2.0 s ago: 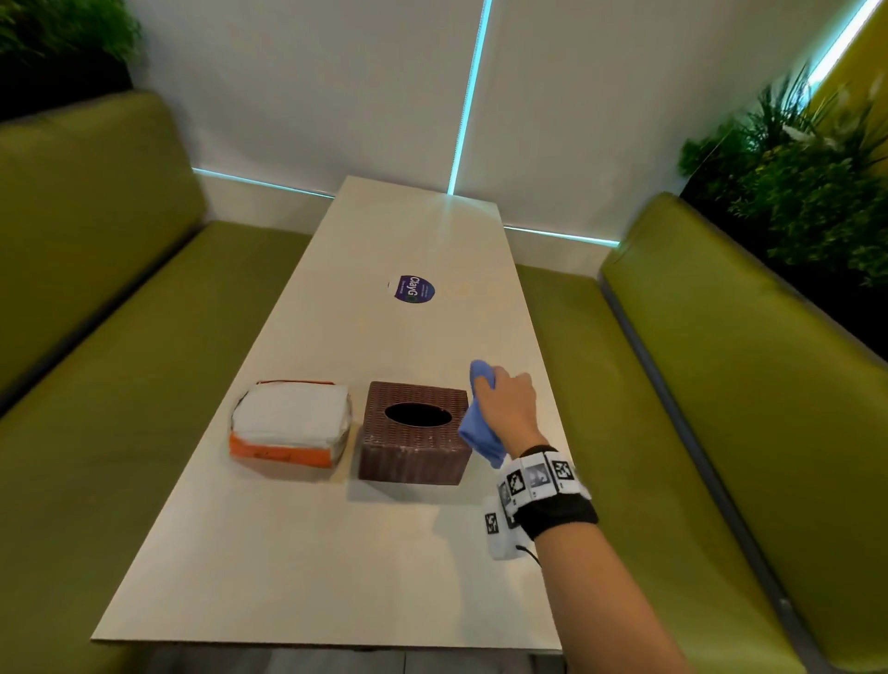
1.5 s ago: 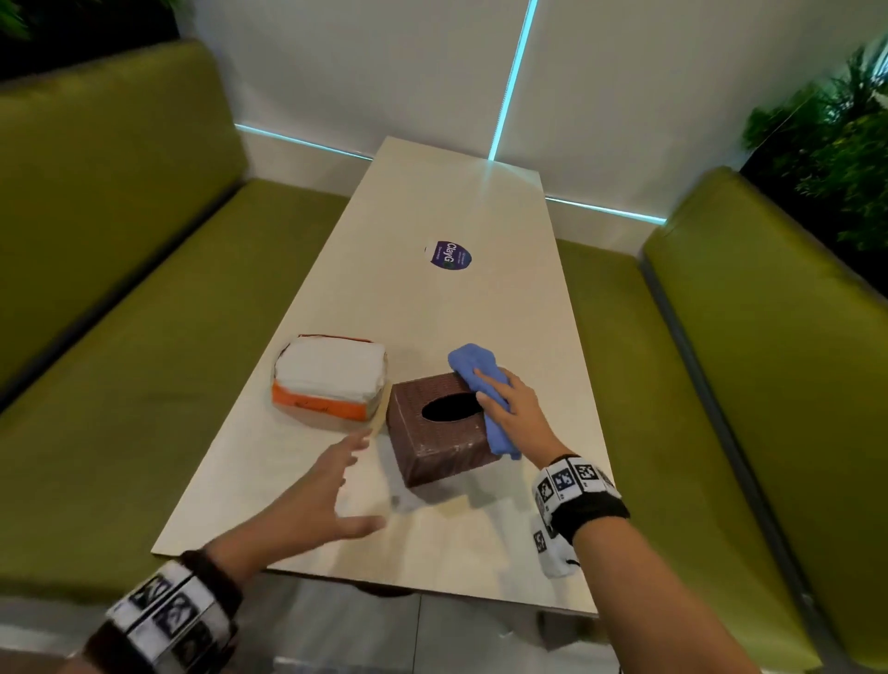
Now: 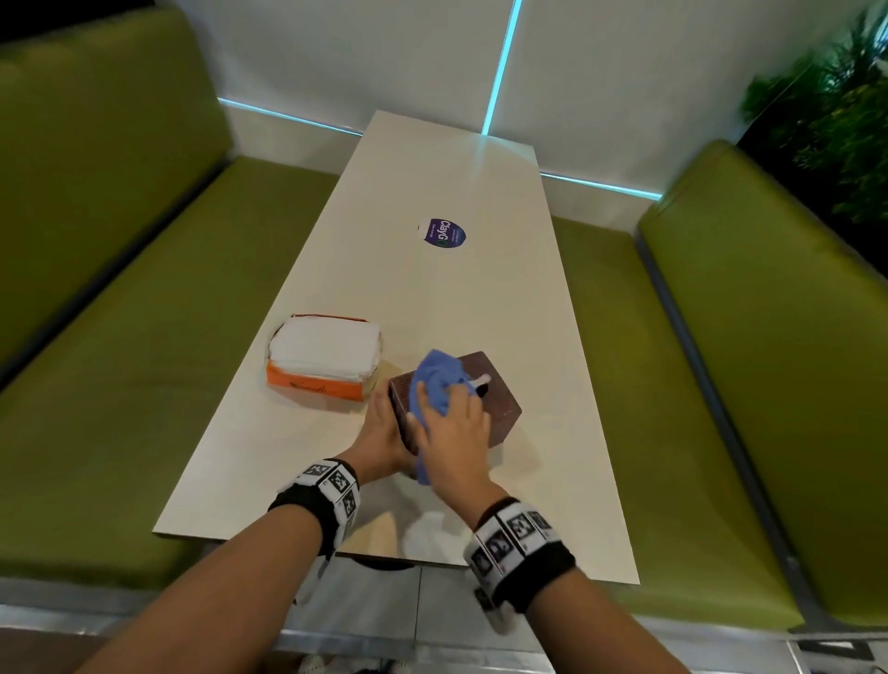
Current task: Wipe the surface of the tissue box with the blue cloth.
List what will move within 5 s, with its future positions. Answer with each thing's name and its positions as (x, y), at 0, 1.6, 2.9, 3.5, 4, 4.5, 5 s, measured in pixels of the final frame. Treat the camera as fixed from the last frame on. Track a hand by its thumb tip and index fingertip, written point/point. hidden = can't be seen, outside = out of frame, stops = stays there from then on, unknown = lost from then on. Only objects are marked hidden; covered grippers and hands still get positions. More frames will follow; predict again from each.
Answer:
blue cloth: (436, 386) (419, 369) (430, 384) (512, 408) (531, 411) (437, 331) (446, 346)
left hand: (433, 458)/(394, 384) (429, 435)/(389, 373) (432, 441)/(392, 376) (437, 449)/(394, 367) (434, 446)/(416, 361) (428, 432)/(417, 369) (428, 430)/(419, 375)
right hand: (413, 413)/(427, 385) (400, 399)/(404, 365) (415, 430)/(415, 402) (522, 371)/(513, 388) (536, 370)/(521, 386) (421, 346)/(436, 318) (412, 392)/(431, 339)

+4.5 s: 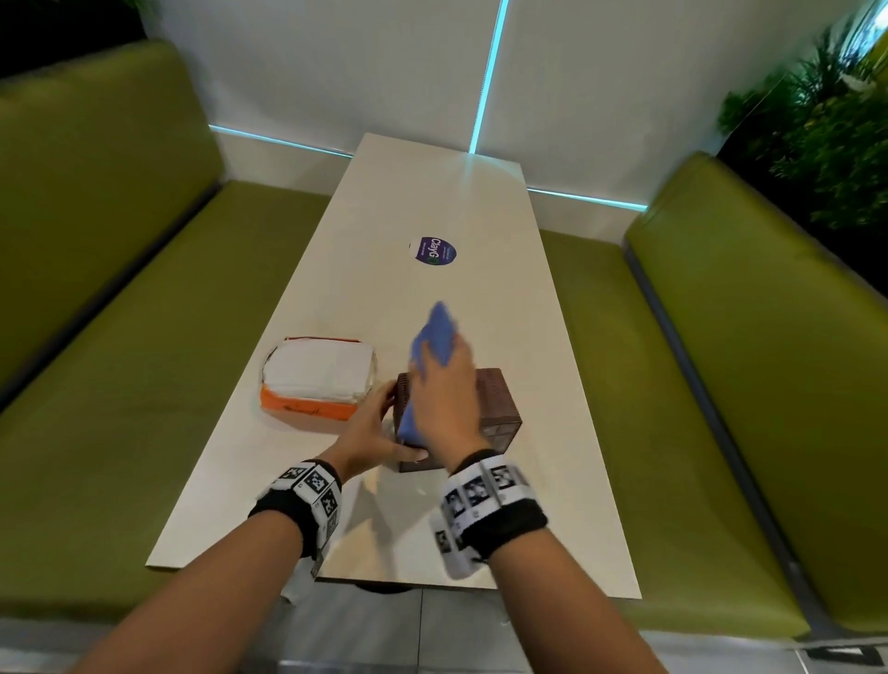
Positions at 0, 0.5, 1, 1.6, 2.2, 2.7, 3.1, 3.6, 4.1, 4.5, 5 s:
blue cloth: (430, 350) (440, 364) (433, 363) (400, 367) (493, 398) (501, 487) (520, 475) (476, 331) (464, 354) (484, 376) (469, 363)
brown tissue box: (469, 414) (468, 414) (464, 411) (460, 407) (445, 413) (458, 398) (464, 391) (438, 409) (434, 412) (445, 409) (443, 410)
brown tissue box base panel: hidden hidden hidden (476, 433) (450, 443) (463, 416) (461, 419) (444, 439) (441, 444) (450, 442) (454, 441)
left hand: (425, 451)/(412, 388) (425, 449)/(414, 394) (417, 447)/(405, 386) (394, 427)/(397, 404) (426, 460)/(412, 393) (427, 445)/(418, 407) (438, 429)/(412, 333) (445, 440)/(428, 378) (441, 454)/(419, 383) (443, 453)/(412, 382) (450, 450)/(416, 380)
right hand: (415, 365)/(429, 337) (408, 411)/(425, 357) (403, 402)/(408, 365) (380, 398)/(381, 363) (505, 364)/(496, 371) (486, 436)/(452, 433) (473, 441)/(472, 413) (458, 337)/(466, 316) (447, 377)/(465, 337) (484, 359)/(488, 345) (468, 352)/(459, 341)

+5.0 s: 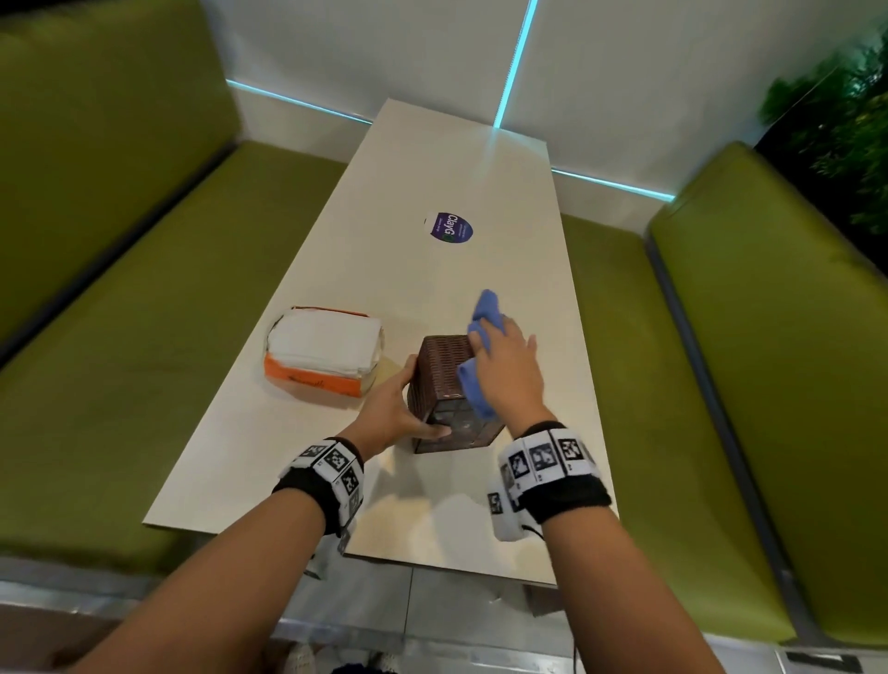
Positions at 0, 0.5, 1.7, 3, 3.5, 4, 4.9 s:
blue cloth: (479, 347) (470, 345) (540, 495) (473, 381) (442, 378) (535, 413) (521, 488)
brown tissue box: (448, 393) (444, 395) (475, 398) (433, 416) (453, 426) (447, 415) (461, 405)
brown tissue box base panel: (457, 425) (452, 428) (469, 427) (438, 448) (432, 468) (451, 443) (456, 443)
left hand: (452, 434)/(422, 361) (446, 441)/(418, 360) (417, 431)/(389, 327) (430, 459)/(412, 371) (431, 472)/(408, 386) (426, 462)/(403, 382) (438, 443)/(414, 332)
right hand: (479, 336)/(470, 324) (466, 344)/(471, 319) (494, 455)/(495, 421) (471, 377)/(465, 368) (439, 386)/(443, 357) (545, 388)/(530, 394) (475, 453)/(476, 403)

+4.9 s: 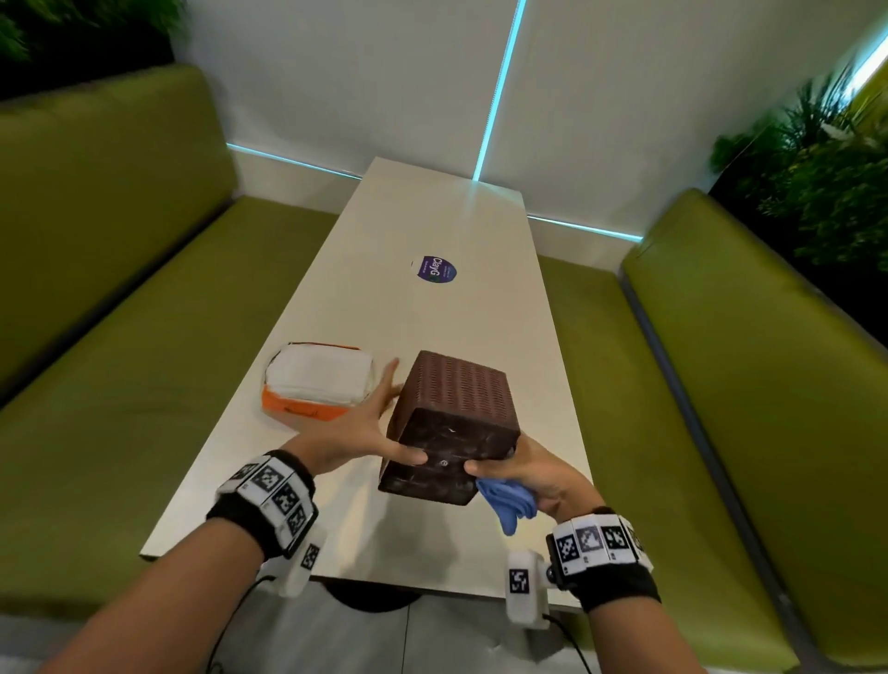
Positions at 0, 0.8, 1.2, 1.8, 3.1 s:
blue cloth: (506, 500) (481, 401) (464, 376) (471, 381) (514, 495)
brown tissue box: (448, 424) (437, 429) (434, 429) (437, 429) (441, 400)
brown tissue box base panel: (444, 460) (444, 455) (443, 458) (443, 461) (438, 433)
left hand: (427, 456)/(403, 359) (433, 456)/(422, 395) (440, 460)/(424, 395) (445, 464)/(423, 393) (387, 424)/(382, 331)
right hand: (462, 468)/(462, 424) (486, 380)/(480, 385) (466, 373)/(460, 366) (474, 369)/(467, 365) (470, 458)/(466, 426)

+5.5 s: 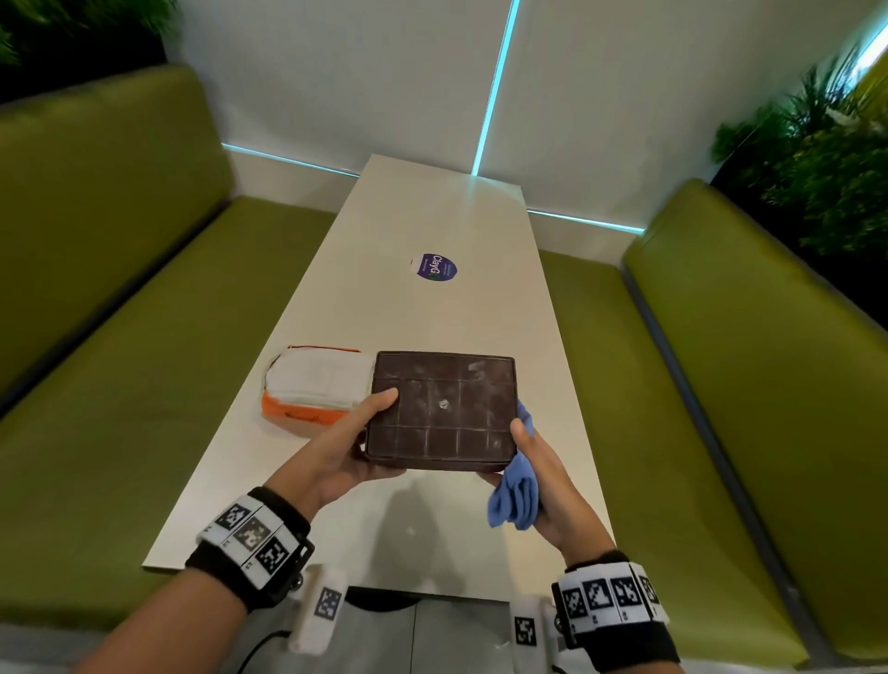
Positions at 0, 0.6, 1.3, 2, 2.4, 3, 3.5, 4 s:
blue cloth: (515, 486) (535, 487) (472, 417) (394, 412) (399, 388) (396, 416) (418, 407) (477, 394)
brown tissue box: (441, 411) (452, 448) (428, 444) (458, 439) (458, 438) (459, 435) (458, 435) (436, 440)
brown tissue box base panel: (443, 409) (452, 432) (425, 431) (466, 423) (470, 421) (469, 420) (474, 420) (427, 431)
left hand: (402, 397)/(406, 402) (426, 506)/(386, 379) (425, 487)/(398, 402) (419, 475)/(396, 408) (427, 485)/(401, 407) (422, 479)/(399, 405) (425, 476)/(382, 415) (427, 485)/(384, 402)
right hand: (523, 428)/(490, 412) (505, 430)/(484, 438) (446, 462)/(452, 431) (399, 461)/(394, 424) (410, 434)/(401, 393) (403, 453)/(398, 420) (408, 460)/(414, 420) (436, 452)/(463, 405)

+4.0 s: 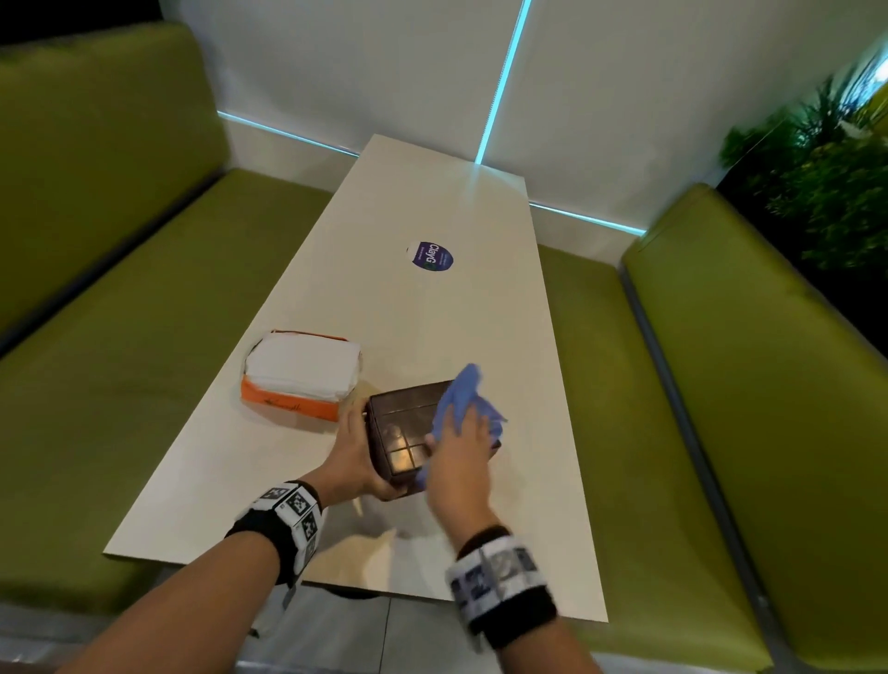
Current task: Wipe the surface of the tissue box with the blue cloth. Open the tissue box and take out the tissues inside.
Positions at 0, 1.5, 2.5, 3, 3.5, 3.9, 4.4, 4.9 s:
blue cloth: (463, 406) (507, 425) (512, 448) stops
brown tissue box: (420, 436) (432, 439) (426, 440) (427, 449) (406, 415) (436, 416) stops
brown tissue box base panel: (412, 427) (431, 427) (427, 425) (428, 412) (462, 446) (425, 539) (409, 532) (392, 550)
left hand: (408, 483)/(369, 395) (401, 492)/(371, 395) (388, 481)/(383, 390) (388, 476)/(380, 390) (396, 463)/(388, 377) (396, 446)/(392, 390) (349, 409)/(353, 388) (287, 357)/(316, 343)
right hand: (419, 449)/(450, 403) (493, 443)/(498, 413) (459, 485)/(447, 378) (464, 448)/(442, 402) (501, 420)/(483, 407) (448, 497)/(433, 483) (428, 480)/(422, 467) (316, 405)/(316, 374)

